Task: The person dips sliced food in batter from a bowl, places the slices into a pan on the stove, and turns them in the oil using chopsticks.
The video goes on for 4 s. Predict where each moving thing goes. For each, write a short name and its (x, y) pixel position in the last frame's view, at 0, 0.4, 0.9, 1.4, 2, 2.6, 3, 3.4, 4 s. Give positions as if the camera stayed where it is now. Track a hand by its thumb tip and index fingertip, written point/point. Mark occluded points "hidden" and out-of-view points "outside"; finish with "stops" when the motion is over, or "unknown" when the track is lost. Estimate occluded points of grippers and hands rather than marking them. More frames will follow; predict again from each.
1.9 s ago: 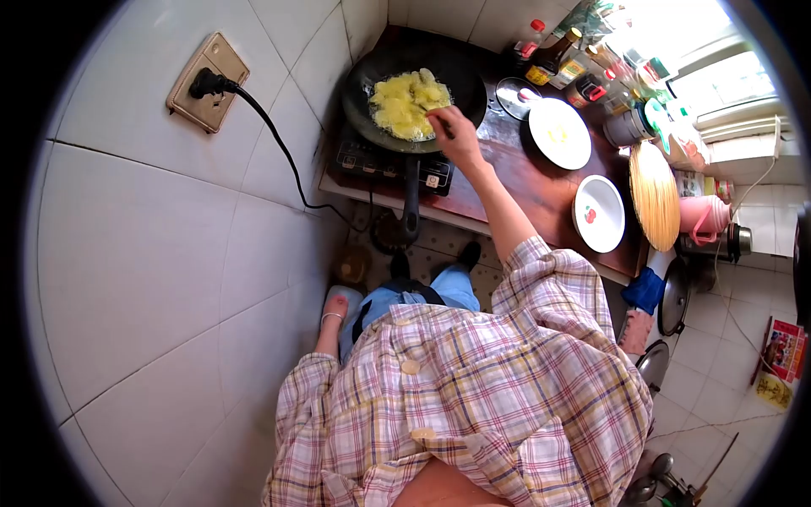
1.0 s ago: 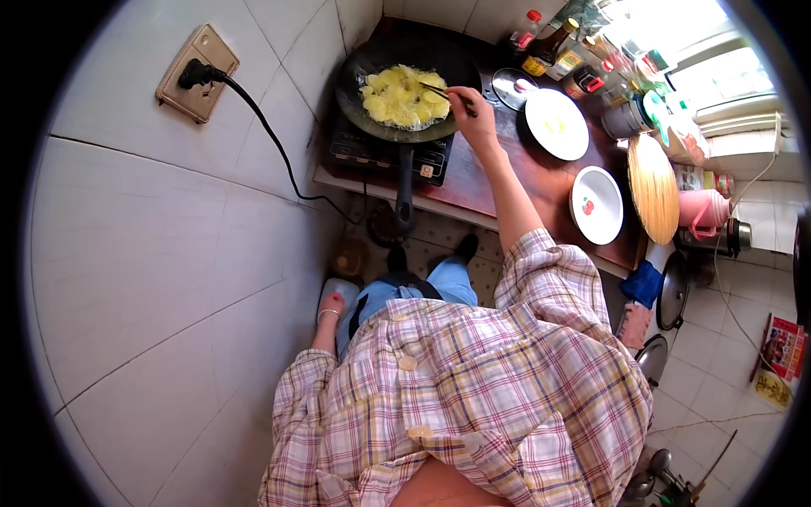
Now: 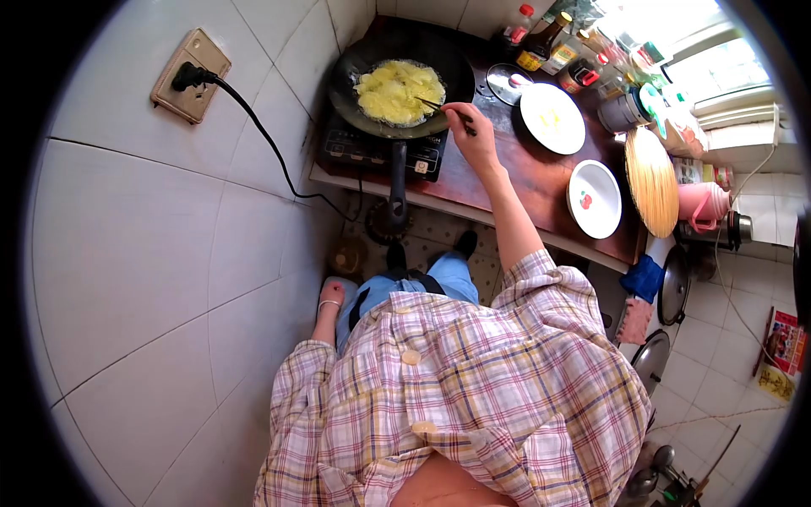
pair of dark chopsticks: (444, 109) (437, 116) (412, 105) (374, 94) (383, 97) (390, 104) (427, 109) (440, 98) (447, 88)
battered yellow food slices: (398, 93) (409, 82) (406, 80) (415, 82) (390, 90) (389, 93) (399, 90) stops
left hand: (342, 286)/(339, 285) (341, 282)/(341, 284) (340, 278)/(340, 279) (341, 279)/(341, 280) (347, 280)/(346, 281) (345, 279)/(343, 279) (343, 280)/(341, 281) (344, 277)/(342, 277) (349, 184)/(350, 174)
right hand: (449, 113)/(447, 110) (439, 117)/(439, 113) (407, 109)/(406, 107) (368, 104)/(368, 101) (391, 92)/(386, 90) (402, 97)/(399, 96) (423, 111)/(422, 107) (446, 104)/(445, 98) (443, 86)/(443, 84)

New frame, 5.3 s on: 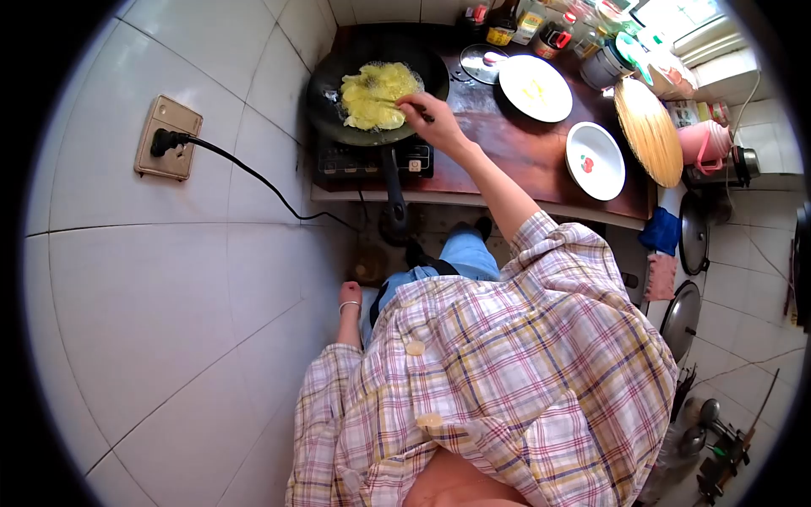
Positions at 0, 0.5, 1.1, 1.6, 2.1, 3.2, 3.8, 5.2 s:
pair of dark chopsticks: (400, 105) (397, 125) (420, 92) (398, 100) (376, 123) (381, 91) (386, 87) (408, 118)
battered yellow food slices: (379, 96) (372, 101) (385, 89) (376, 91) (353, 108) (366, 99) (368, 102) (371, 93)
left hand: (357, 283)/(357, 285) (359, 293)/(361, 296) (371, 293)/(373, 295) (361, 211)/(374, 210) (385, 199)/(387, 198) (353, 228)/(360, 229) (368, 276)/(358, 277) (368, 293)/(356, 292)
right hand: (405, 109)/(401, 103) (404, 132)/(400, 126) (424, 94)/(421, 90) (403, 103)/(400, 101) (385, 114)/(383, 113) (388, 87)/(389, 84) (392, 83)/(392, 80) (413, 119)/(414, 114)

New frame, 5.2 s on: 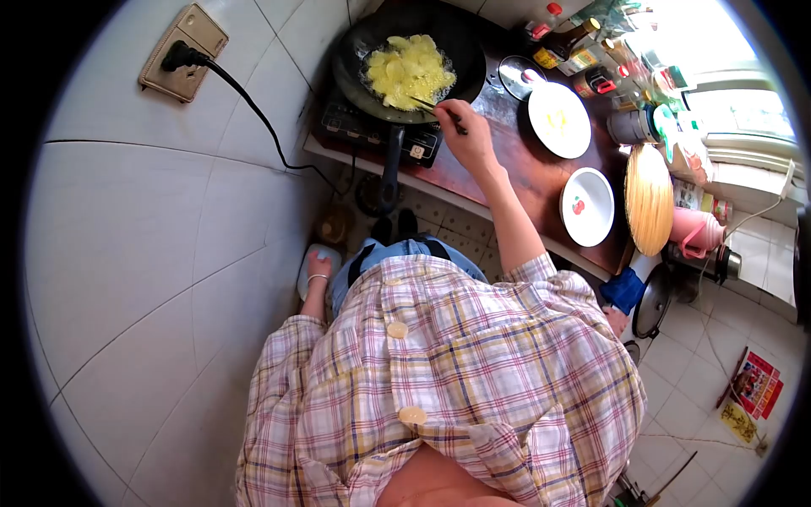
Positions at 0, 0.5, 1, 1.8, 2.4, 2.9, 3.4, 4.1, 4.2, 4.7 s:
pair of dark chopsticks: (435, 109) (428, 81) (441, 75) (432, 103) (470, 103) (468, 87) (473, 100) (472, 90) (478, 87) (487, 81)
right hand: (439, 113)/(442, 107) (431, 86)/(431, 84) (447, 78)/(449, 76) (438, 107)/(437, 103) (466, 103)/(466, 100) (470, 90)/(471, 88) (485, 100)/(481, 97) (494, 84)/(482, 84) (502, 84)/(490, 84) (514, 81)/(504, 79)

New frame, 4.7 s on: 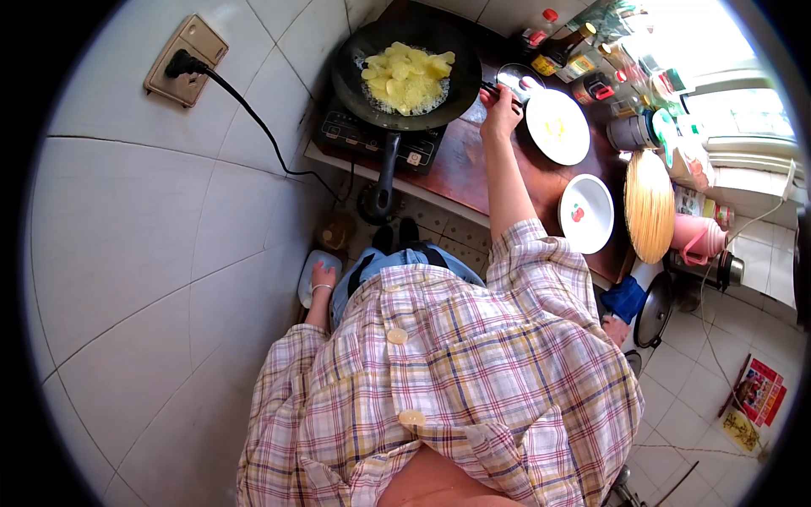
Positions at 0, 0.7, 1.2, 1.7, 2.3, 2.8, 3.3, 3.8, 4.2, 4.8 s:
pair of dark chopsticks: (482, 87) (478, 83) (456, 84) (444, 102) (436, 102) (442, 76) (425, 118) (432, 112) (440, 102) (428, 115)
right hand: (508, 87)/(499, 86) (501, 82)/(490, 80) (484, 82)/(473, 82) (468, 94)/(458, 96) (463, 94)/(454, 97) (475, 76)/(461, 76) (436, 109)/(431, 110) (441, 109)/(437, 108) (458, 102)/(450, 101) (446, 113)/(438, 112)

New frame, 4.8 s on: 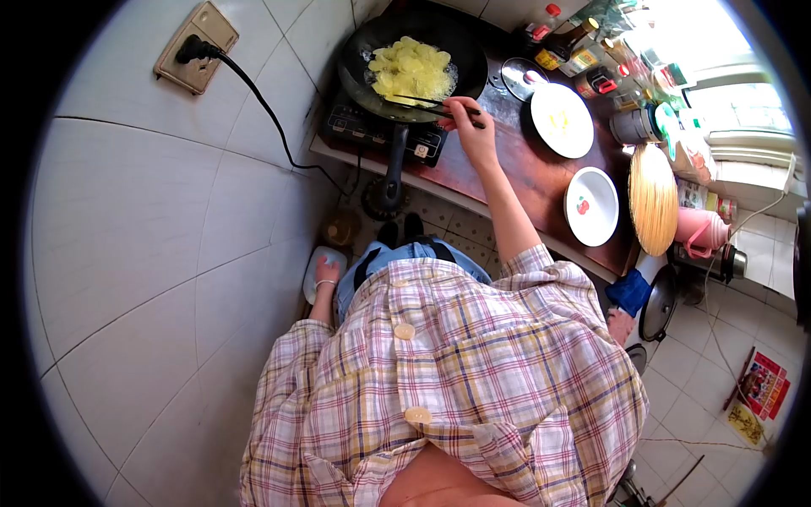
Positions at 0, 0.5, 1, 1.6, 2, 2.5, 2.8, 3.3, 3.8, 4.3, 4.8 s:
pair of dark chopsticks: (437, 106) (442, 103) (444, 105) (441, 99) (440, 73) (444, 74) (445, 67) (448, 51) (432, 71) (424, 66) (457, 86)
right hand: (455, 104)/(447, 103) (464, 102)/(456, 101) (458, 101)/(450, 102) (447, 97)/(443, 95) (449, 72)/(445, 70) (456, 70)/(451, 69) (465, 61)/(456, 62) (471, 48)/(461, 48) (446, 66)/(439, 66) (435, 64)/(430, 64) (467, 84)/(463, 83)

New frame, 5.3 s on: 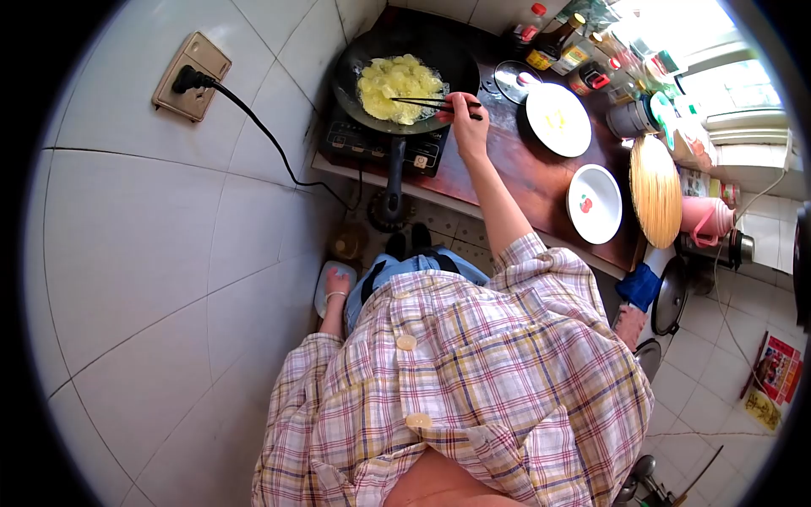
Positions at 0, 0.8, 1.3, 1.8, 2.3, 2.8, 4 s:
pair of dark chopsticks: (436, 104) (435, 99) (481, 108) (468, 108) (469, 106) (465, 113) (464, 96)
right hand: (459, 94)/(449, 97) (461, 92)/(450, 95) (508, 107)/(496, 107) (473, 105)/(470, 105) (478, 104)/(473, 105) (478, 103)/(472, 105) (480, 88)/(471, 90)

